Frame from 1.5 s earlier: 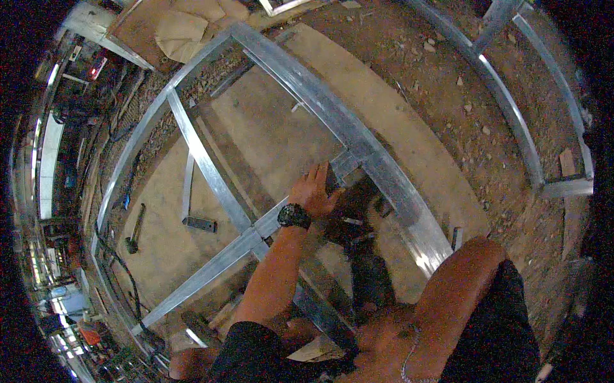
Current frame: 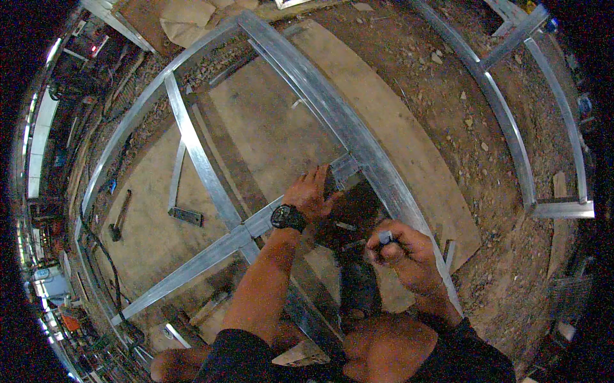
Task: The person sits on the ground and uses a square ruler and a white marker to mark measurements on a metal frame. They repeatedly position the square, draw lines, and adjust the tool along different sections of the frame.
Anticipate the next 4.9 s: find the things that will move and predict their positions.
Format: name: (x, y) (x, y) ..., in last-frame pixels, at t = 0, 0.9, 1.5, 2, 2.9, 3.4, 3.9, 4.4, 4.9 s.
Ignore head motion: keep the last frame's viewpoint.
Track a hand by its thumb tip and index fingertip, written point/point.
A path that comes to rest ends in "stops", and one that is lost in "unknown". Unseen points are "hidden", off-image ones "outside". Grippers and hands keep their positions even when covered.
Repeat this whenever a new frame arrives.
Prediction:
white marker: (386, 237) (379, 262) (394, 171) (369, 172) (370, 172) (370, 172) (366, 174) stops
left hand: (338, 195)/(323, 165) (335, 198)/(318, 166) (328, 204)/(320, 164) (322, 205)/(320, 162) (326, 200)/(320, 163) (321, 206)/(320, 164) stops
right hand: (379, 251)/(370, 242) (367, 309)/(343, 279) (379, 170)/(367, 166) (346, 178)/(356, 175) (344, 177)/(354, 178) (344, 178)/(356, 179) (341, 182)/(351, 182) stops

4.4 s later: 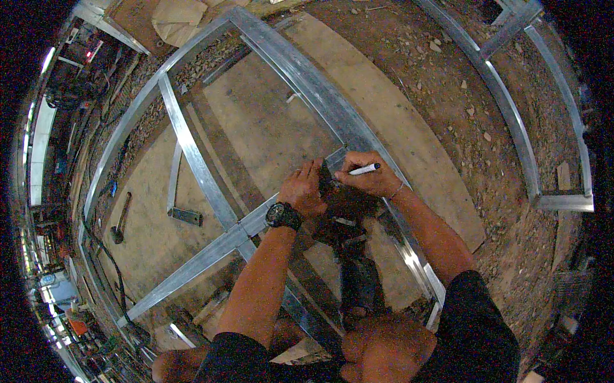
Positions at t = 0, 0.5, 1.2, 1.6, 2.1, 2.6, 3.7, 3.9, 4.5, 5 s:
metal try square with dark handle: (173, 195) (173, 195) (173, 195) (173, 195) (173, 195) (177, 192) (297, 176) (323, 165) (308, 177) (368, 169)
white marker: (364, 169) (361, 169) (384, 202) (347, 207) (353, 250) (348, 250) (332, 232) (340, 223) (313, 205) (314, 214)
short metal tube offcut: (325, 175) (324, 176) (322, 177) (326, 178) (341, 237) hidden hidden hidden hidden hidden
left hand: (321, 202)/(319, 158) (320, 203)/(317, 160) (323, 195)/(314, 158) (321, 195)/(316, 159) (192, 195)/(172, 192) (195, 219)/(183, 215) (249, 271)/(249, 258) (289, 256)/(287, 243) (312, 194)/(302, 172) (316, 186)/(317, 171)
right hand: (337, 178)/(348, 178) (336, 179)/(347, 178) (363, 186)/(367, 173) (334, 192)/(345, 185) (349, 240)/(344, 231) (341, 238)/(338, 229) (319, 227)/(320, 212) (322, 216)/(336, 203) (316, 199)/(314, 192) (318, 218)/(327, 199)

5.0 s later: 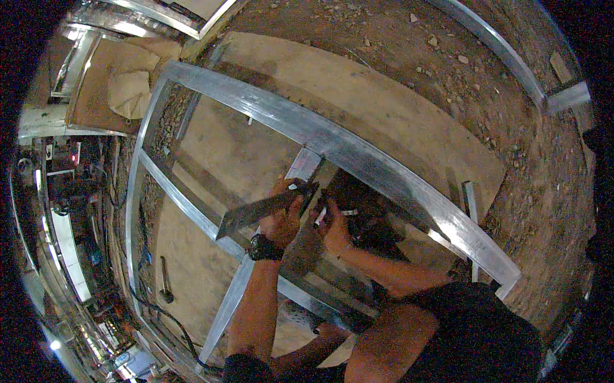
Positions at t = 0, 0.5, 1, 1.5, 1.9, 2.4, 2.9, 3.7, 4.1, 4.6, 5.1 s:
white marker: (320, 216) (329, 214) (348, 205) (346, 200) (337, 198) (342, 197) (338, 196) (340, 194) (339, 195) (334, 195) (358, 191)
right hand: (326, 218)/(327, 198) (324, 212)/(328, 196) (336, 202)/(338, 194) (334, 197)/(335, 191) (329, 195)/(328, 188) (331, 195)/(331, 188) (329, 194)/(329, 188) (330, 194)/(329, 188) (328, 194)/(327, 188) (323, 194)/(322, 189) (347, 186)/(345, 182)

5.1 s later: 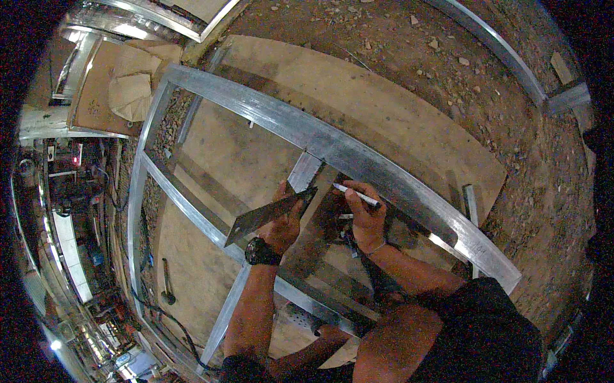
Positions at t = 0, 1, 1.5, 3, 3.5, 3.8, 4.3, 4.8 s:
metal try square with dark handle: (272, 210) (276, 204) (278, 203) (321, 257) (265, 272) (239, 265) (252, 267) (234, 264)
white marker: (358, 195) (349, 197) (347, 193) (401, 221) (396, 229) (383, 223) (364, 212) (357, 210)
short metal tube offcut: (345, 216) (345, 216) (345, 216) (345, 216) (345, 216) (345, 216) (352, 213) (333, 209)
left hand: (299, 204)/(289, 186) (304, 200)/(289, 181) (305, 199)/(293, 183) (334, 263)/(329, 254) (268, 270)/(262, 266) (224, 269)/(225, 269) (239, 266)/(235, 267) (234, 280)/(228, 277)
right hand: (347, 190)/(345, 186) (339, 194)/(337, 190) (337, 192)/(335, 188) (393, 216)/(387, 201) (385, 229)/(381, 208) (375, 228)/(370, 216) (361, 232)/(354, 210) (353, 221)/(344, 211)

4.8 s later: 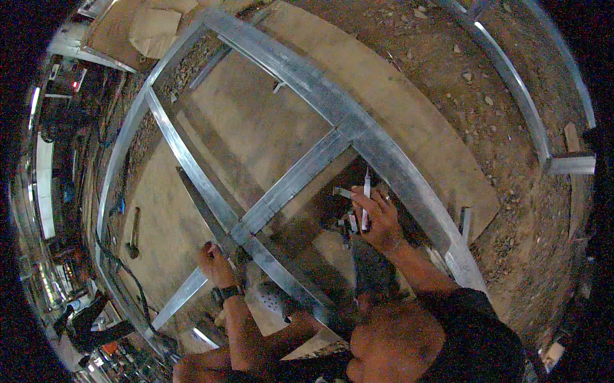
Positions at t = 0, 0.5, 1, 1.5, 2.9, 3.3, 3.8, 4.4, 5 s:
white marker: (366, 199) (350, 184) (358, 204) (348, 183) (355, 178) stops
short metal tube offcut: (343, 192) (332, 181) (325, 175) (331, 172) (342, 164) (341, 160) stops
left hand: (213, 245)/(206, 241) (329, 185)/(333, 185) (324, 184)/(326, 180) (326, 183)/(326, 181) (335, 178)/(341, 172) (332, 173)/(337, 165) stops
right hand: (358, 209)/(355, 196) (350, 192)/(340, 177) (347, 204)/(349, 191) (336, 185)/(339, 181) (344, 167)/(350, 166) stops

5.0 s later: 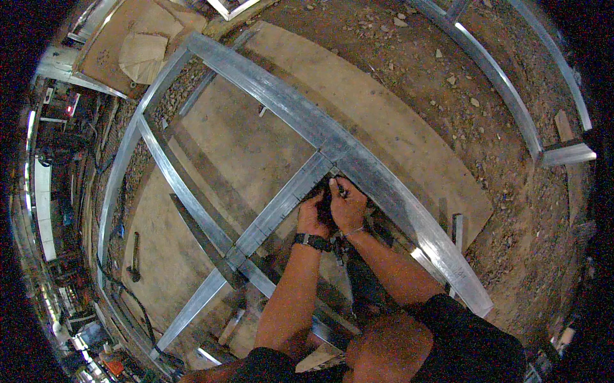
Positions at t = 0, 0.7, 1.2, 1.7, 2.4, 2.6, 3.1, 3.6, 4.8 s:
white marker: (342, 191) (341, 189) (343, 188) (341, 188) (325, 208) (326, 207) (326, 206) stops
short metal tube offcut: (330, 174) (330, 173) (331, 173) (331, 173) (314, 194) (315, 193) (316, 191) stops
left hand: (322, 190)/(326, 182) (321, 192)/(327, 185) (323, 188)/(329, 181) (322, 189)/(326, 183) (308, 210)/(309, 202) (308, 208)/(309, 201) (307, 207)/(311, 200) (306, 207)/(311, 201) (312, 207)/(312, 199)
right hand: (331, 181)/(335, 180) (331, 181)/(335, 180) (331, 179)/(338, 178) (331, 179)/(335, 177) (315, 201)/(321, 198) stops

